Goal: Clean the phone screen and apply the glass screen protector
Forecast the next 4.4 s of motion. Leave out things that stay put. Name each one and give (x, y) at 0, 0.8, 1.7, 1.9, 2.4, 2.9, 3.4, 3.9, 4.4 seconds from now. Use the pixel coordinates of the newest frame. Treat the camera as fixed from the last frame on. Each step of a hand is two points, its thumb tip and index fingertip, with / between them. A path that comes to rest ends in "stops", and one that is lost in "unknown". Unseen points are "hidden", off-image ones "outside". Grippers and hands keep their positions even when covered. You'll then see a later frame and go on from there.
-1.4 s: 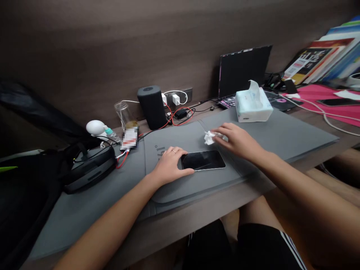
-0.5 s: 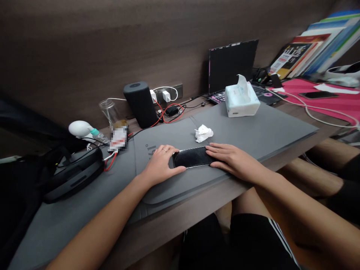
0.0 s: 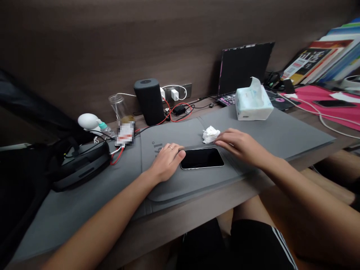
crumpled white tissue: (210, 135) (212, 135) (216, 159) (210, 158) (184, 164) (186, 158) (210, 158) (182, 163) (208, 158)
left hand: (184, 150)/(187, 150) (190, 158)/(191, 165) (181, 148)/(183, 137) (179, 145)/(183, 139) (176, 143)/(182, 141) (178, 146)/(184, 145) (188, 156)/(187, 152) (182, 149)/(185, 146) (184, 150)/(188, 151)
right hand: (218, 143)/(213, 145) (218, 134)/(209, 133) (220, 166)/(210, 156) (217, 162)/(205, 156) (191, 168)/(181, 161) (193, 163)/(185, 154) (216, 162)/(206, 156) (180, 174)/(178, 156) (205, 169)/(203, 153)

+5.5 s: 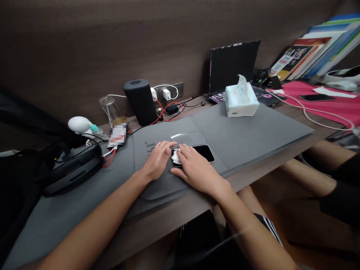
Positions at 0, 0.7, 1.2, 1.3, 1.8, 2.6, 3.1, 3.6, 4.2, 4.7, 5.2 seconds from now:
crumpled white tissue: (177, 157) (186, 157) (177, 164) (173, 160) (200, 149) (171, 160) (213, 122) (211, 126) stops
clear glass screen protector: (188, 140) (188, 140) (188, 140) (188, 140) (188, 140) (188, 140) (188, 140) (187, 141) (188, 154) stops
left hand: (169, 146)/(178, 144) (169, 145)/(176, 144) (168, 146)/(176, 144) (168, 146)/(175, 143) (167, 145)/(175, 144) (166, 144)/(175, 142) (164, 150)/(167, 142) (169, 145)/(168, 140) (182, 163)/(181, 151) stops
right hand: (171, 170)/(173, 154) (183, 175)/(184, 155) (178, 169)/(172, 158) (170, 173)/(170, 155) (197, 159)/(199, 146) (178, 165)/(171, 157) (198, 134)/(195, 127) (194, 136)/(196, 138) (202, 163)/(191, 157) stops

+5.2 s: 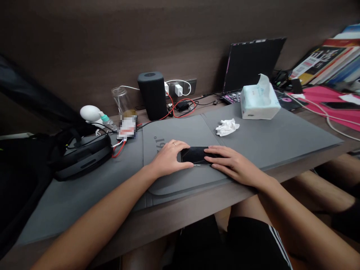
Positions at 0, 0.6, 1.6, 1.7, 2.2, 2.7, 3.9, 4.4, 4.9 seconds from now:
crumpled white tissue: (227, 127) (227, 127) (227, 127) (227, 127) (227, 127) (227, 127) (227, 127) (225, 131) (217, 155)
left hand: (193, 164)/(191, 150) (193, 164)/(191, 150) (193, 163)/(192, 152) (194, 163)/(192, 151) (193, 163)/(191, 139) (194, 164)/(188, 134) (192, 164)/(192, 141) (192, 163)/(193, 144) (192, 164)/(193, 145)
right hand: (215, 165)/(202, 158) (214, 165)/(203, 159) (225, 164)/(217, 143) (225, 164)/(216, 146) (223, 163)/(214, 151) (186, 177)/(185, 160) (231, 150)/(226, 144) (229, 131)/(223, 131) (219, 161)/(209, 158)

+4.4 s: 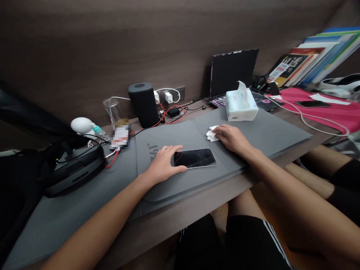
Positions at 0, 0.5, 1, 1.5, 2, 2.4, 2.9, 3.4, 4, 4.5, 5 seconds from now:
crumpled white tissue: (213, 133) (205, 157) (200, 156) (207, 159) (198, 158) (192, 156) (200, 155) (203, 156) (190, 158) (186, 158) (207, 156)
right hand: (216, 134)/(212, 134) (208, 162)/(199, 160) (203, 161)/(195, 160) (209, 163)/(202, 162) (200, 167)/(192, 159) (194, 162)/(187, 161) (201, 160)/(197, 159) (205, 161)/(203, 163) (194, 162)/(193, 165) (187, 163)/(187, 166) (209, 161)/(206, 162)

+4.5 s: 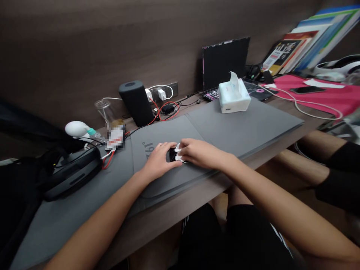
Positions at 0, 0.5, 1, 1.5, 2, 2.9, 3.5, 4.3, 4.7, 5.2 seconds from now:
crumpled white tissue: (179, 152) (200, 148) (174, 154) (204, 150) (176, 153) (188, 151) (188, 157) (192, 153) (193, 153) (193, 149)
right hand: (181, 157)/(181, 160) (202, 153)/(199, 155) (178, 158)/(177, 159) (206, 156)/(200, 157) (178, 158)/(175, 161) (188, 161)/(182, 156) (189, 163)/(183, 162) (192, 158)/(187, 155) (193, 156)/(186, 155) (194, 156)/(187, 152)

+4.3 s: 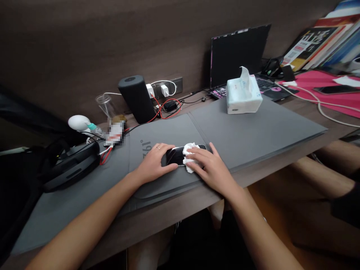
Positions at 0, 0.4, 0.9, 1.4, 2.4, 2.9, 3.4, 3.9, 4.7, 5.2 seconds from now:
crumpled white tissue: (190, 157) (190, 157) (192, 153) (191, 155) (194, 155) (193, 158) (192, 160) (189, 161) (186, 165) (182, 165)
right hand: (189, 162)/(184, 159) (190, 161)/(183, 158) (191, 160)/(184, 155) (193, 161)/(185, 159) (193, 161)/(186, 157) (191, 162)/(186, 160) (190, 163)/(185, 160) (189, 165)/(183, 155) (187, 168)/(179, 158) (184, 168)/(176, 160)

